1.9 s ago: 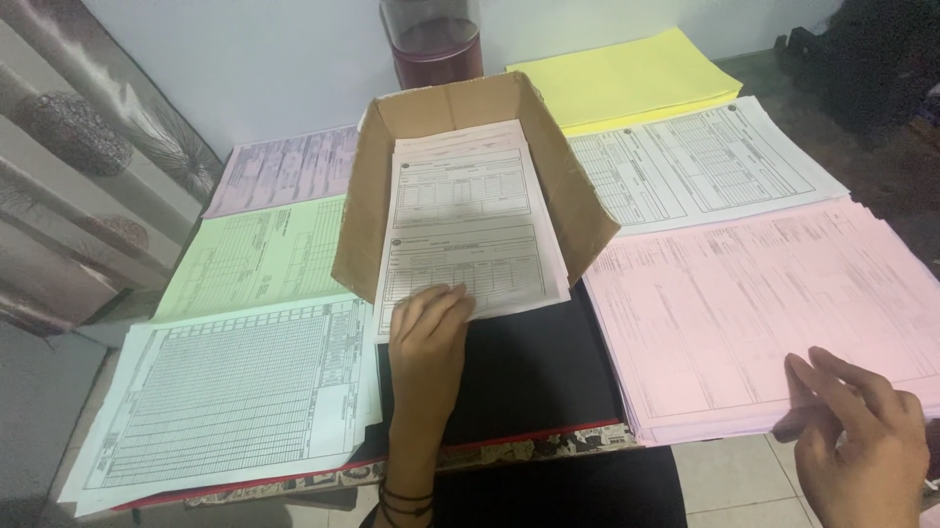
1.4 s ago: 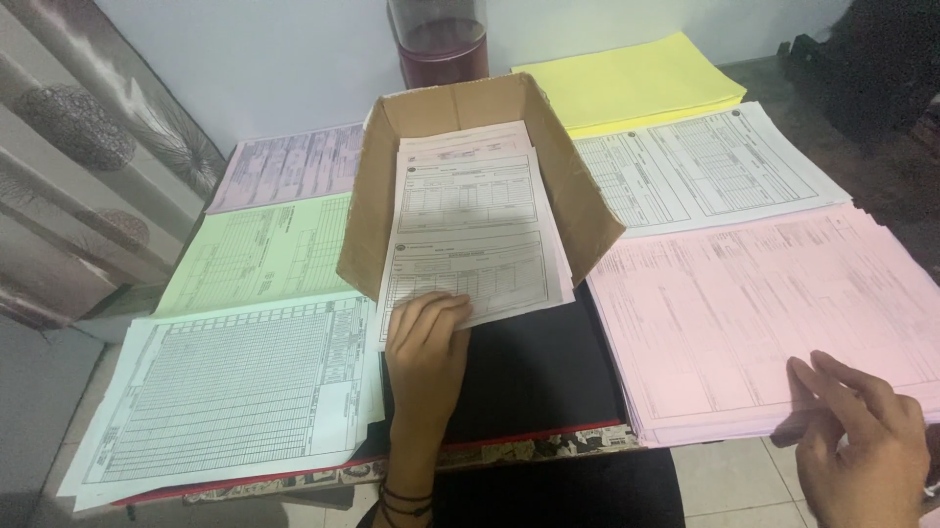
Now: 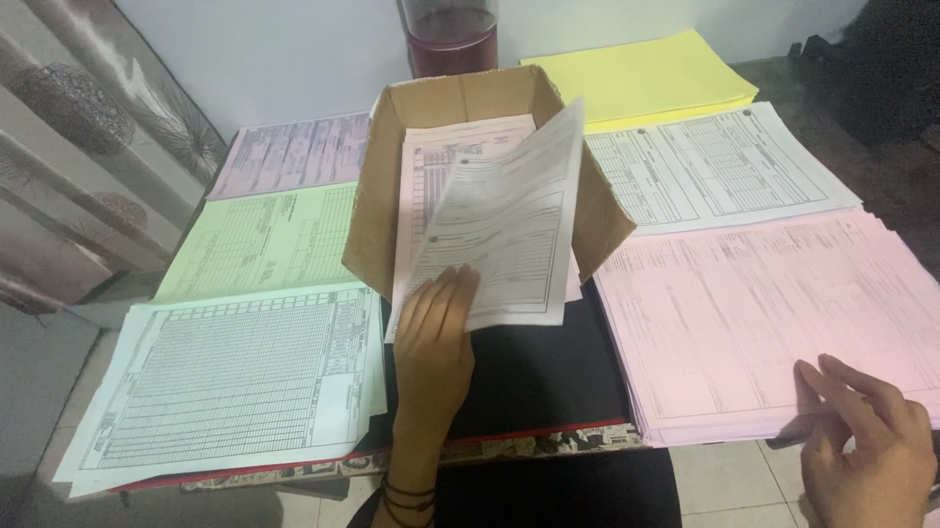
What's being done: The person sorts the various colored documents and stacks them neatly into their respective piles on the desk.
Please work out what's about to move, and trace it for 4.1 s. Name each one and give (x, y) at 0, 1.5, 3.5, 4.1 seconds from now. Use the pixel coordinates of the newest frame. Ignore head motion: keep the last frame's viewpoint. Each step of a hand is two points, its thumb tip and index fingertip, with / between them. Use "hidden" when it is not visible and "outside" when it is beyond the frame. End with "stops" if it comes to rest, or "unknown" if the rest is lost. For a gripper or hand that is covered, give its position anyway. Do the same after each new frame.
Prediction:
white two-section form: (499, 232) (813, 166) (726, 179) (726, 179)
pink sheet with dense grid: (441, 169) (475, 227) (824, 302) (795, 330)
left hand: (447, 313)/(472, 276) (495, 327)/(492, 295) (490, 318)/(484, 290) (470, 317)/(485, 303)
right hand: (833, 417)/(809, 370) (828, 233)/(813, 207) (921, 398)/(903, 376) (828, 432)/(809, 395)

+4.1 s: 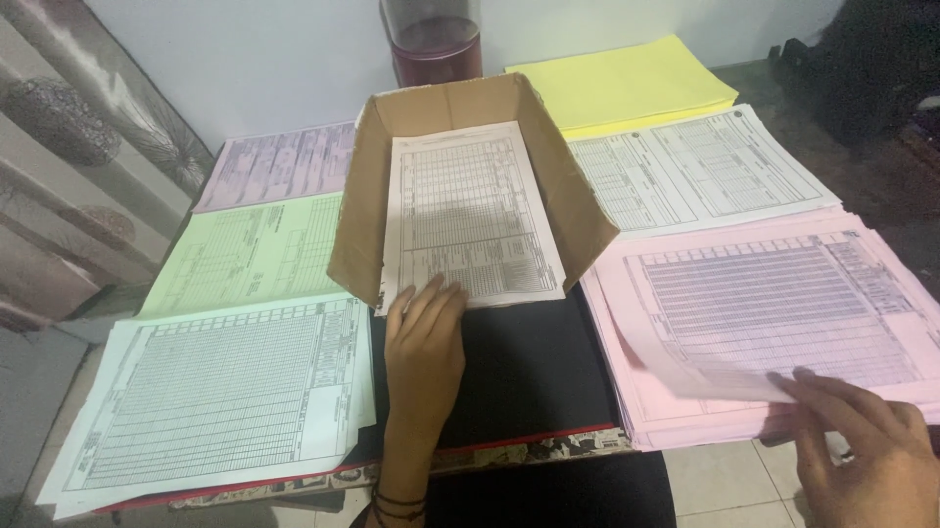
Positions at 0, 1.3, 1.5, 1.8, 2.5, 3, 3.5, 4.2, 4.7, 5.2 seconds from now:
pink sheet with dense grid: (764, 315) (758, 334) (758, 334) (758, 334) (758, 334) (758, 334) (758, 334) (758, 334) hidden hidden
white form with grid table: (467, 214) (473, 232) (529, 186) (688, 125) (715, 176) stops
pink form with text fields: hidden (414, 176) (414, 176) (414, 176) (477, 230) (470, 237) (502, 241) (786, 266) (799, 325) (795, 318)
left hand: (452, 312)/(466, 298) (457, 315)/(448, 325) (472, 315)/(468, 316) (507, 331)/(485, 305) (478, 322)/(487, 309) (466, 318)/(471, 297) (452, 327)/(461, 310) (486, 334)/(490, 317) (492, 335)/(495, 307) (484, 326)/(486, 294)
right hand: (800, 415)/(781, 379) (558, 218)/(536, 211) (611, 169)/(589, 158) (796, 128)/(785, 104) (717, 227)/(718, 229) (726, 223)/(670, 183) (581, 223)/(556, 195) (907, 385)/(895, 339) (873, 420)/(861, 382) (849, 430)/(826, 378)

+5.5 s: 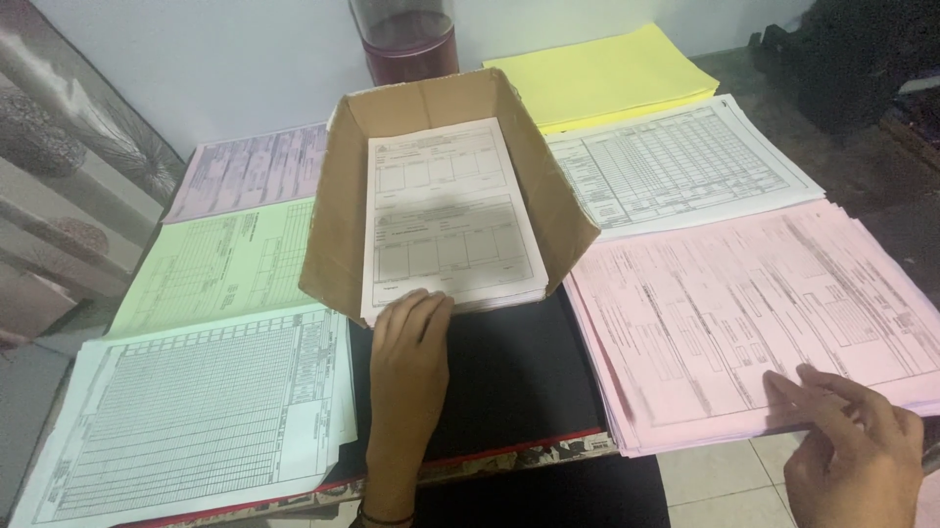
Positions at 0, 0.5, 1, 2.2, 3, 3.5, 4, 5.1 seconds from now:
white two-section form: (446, 211) (443, 225) (429, 237) (690, 137) (680, 163) (702, 165) stops
pink form with dense print: hidden hidden (425, 149) (425, 149) (449, 237) (525, 231) (812, 305) (768, 312)
white sheet with dense grid: hidden hidden hidden hidden hidden (419, 219) (419, 219) (468, 224)
left hand: (437, 325)/(449, 303) (431, 321)/(442, 310) (413, 319)/(420, 310) (466, 330)/(460, 300) (431, 315)/(435, 301) (434, 332)/(448, 299) (469, 325)/(453, 282) (439, 335)/(462, 298)
right hand: (833, 435)/(780, 378) (791, 417)/(744, 367) (619, 292)/(575, 250) (737, 181)/(713, 166) (725, 214)/(674, 173) (586, 232)/(555, 203) (889, 388)/(901, 346) (832, 427)/(792, 361)

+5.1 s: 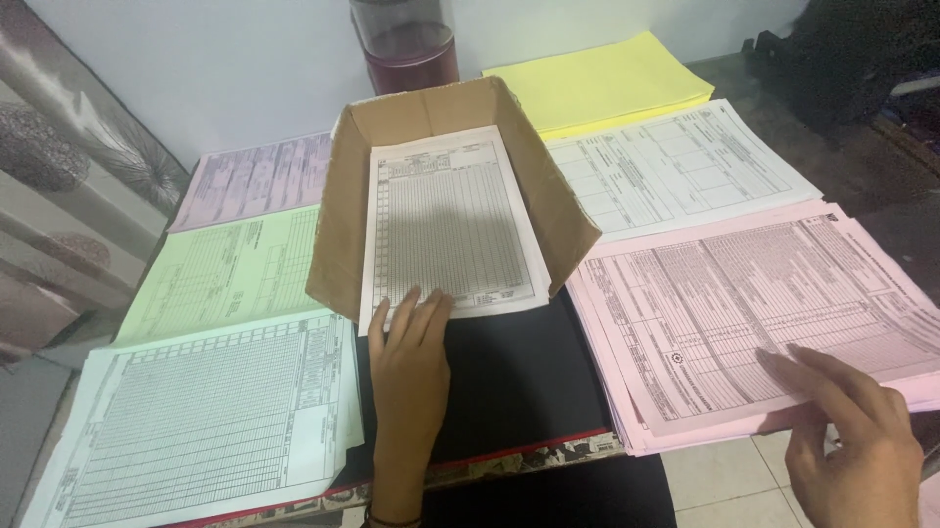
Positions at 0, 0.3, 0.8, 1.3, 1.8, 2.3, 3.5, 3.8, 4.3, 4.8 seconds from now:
pink form with dense print: (749, 311) (725, 325) stops
white sheet with dense grid: (446, 227) (442, 231) (432, 243) (431, 245) (489, 206) (707, 123) (658, 174) (660, 175) (655, 174) (669, 170)
pink sheet with eight boxes: hidden hidden (410, 152) (410, 152) (410, 152) (410, 152) (415, 244) (409, 246) (411, 245) (452, 251)
left hand: (428, 339)/(450, 302) (437, 324)/(448, 306) (436, 318)/(439, 307) (415, 324)/(420, 298) (425, 326)/(429, 302) (441, 331)/(438, 304) (432, 328)/(435, 313) (425, 331)/(432, 315) (414, 332)/(423, 299) (384, 340)/(397, 304)
right hand: (815, 423)/(774, 359) (824, 424)/(768, 368) (786, 412)/(751, 335) (572, 241)/(515, 175) (555, 163)/(533, 157) (785, 149)/(758, 129) (715, 177)/(746, 159) (739, 173)/(768, 176) (734, 160)/(765, 155) (568, 256)/(510, 190)

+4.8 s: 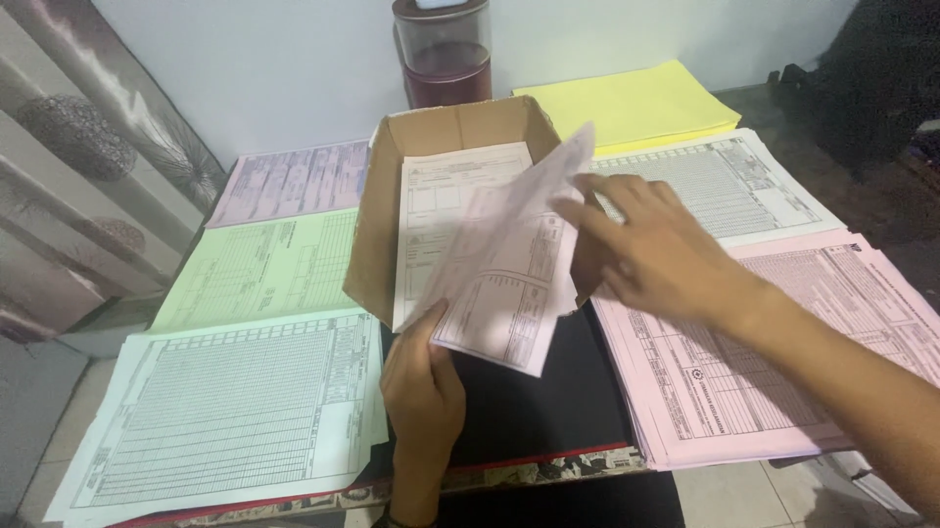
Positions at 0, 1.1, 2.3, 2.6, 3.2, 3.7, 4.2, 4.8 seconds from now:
pink sheet with eight boxes: (517, 257) (817, 336) (806, 338) (779, 338) stops
white two-section form: (441, 205) (441, 205) (493, 238) (494, 237) (488, 257) (511, 253) (646, 154) (710, 207)
left hand: (430, 342)/(443, 307) (477, 332)/(482, 304) (467, 332)/(483, 315) (477, 330)/(485, 320) (461, 323)/(480, 297) (444, 336)/(452, 304) (495, 332)/(494, 305) (494, 332)/(494, 306)
right hand: (609, 270)/(557, 203) (913, 423)/(900, 389) (855, 434)/(827, 389) (886, 467)/(821, 395) (785, 376)/(737, 338) (588, 233)/(549, 187) (741, 135)/(709, 120) (762, 233)/(753, 217)

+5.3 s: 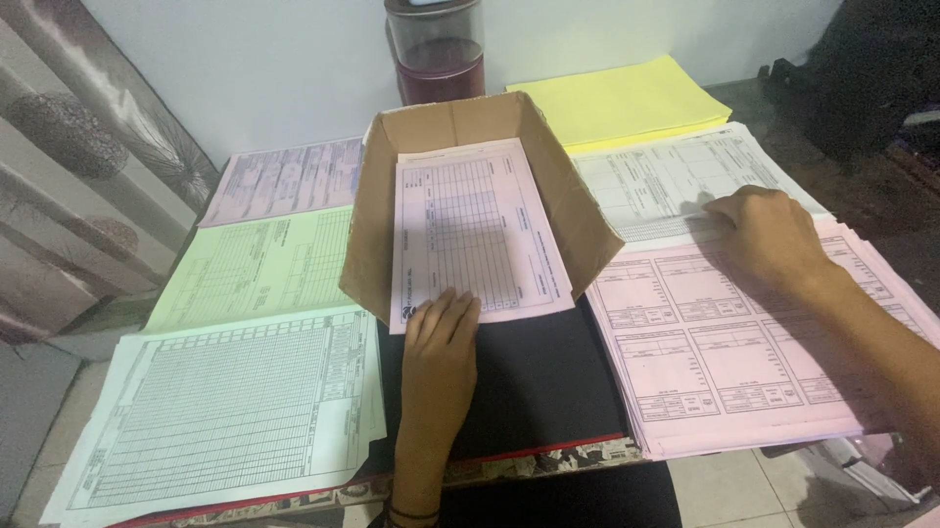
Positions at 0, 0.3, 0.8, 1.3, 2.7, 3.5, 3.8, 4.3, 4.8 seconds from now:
lavender-pink form with blue table: (474, 235) (472, 238) (469, 242) (462, 246) (796, 313) stops
white form with small tables: hidden hidden (461, 151) (461, 151) (461, 151) (487, 227) stops
left hand: (468, 329)/(477, 304) (471, 327)/(478, 311) (470, 321)/(466, 318) (458, 318)/(455, 290) (468, 330)/(481, 302) (474, 321)/(484, 312) (484, 320)/(485, 312) (473, 317)/(479, 284) (451, 317)/(458, 284)
right hand: (709, 222)/(709, 212) (714, 222)/(700, 206) (701, 240)/(687, 222) (673, 222)/(654, 205) (844, 395)/(827, 354) (847, 451)/(802, 377) (839, 450)/(804, 375) (842, 450)/(804, 371) (698, 313)/(662, 259)

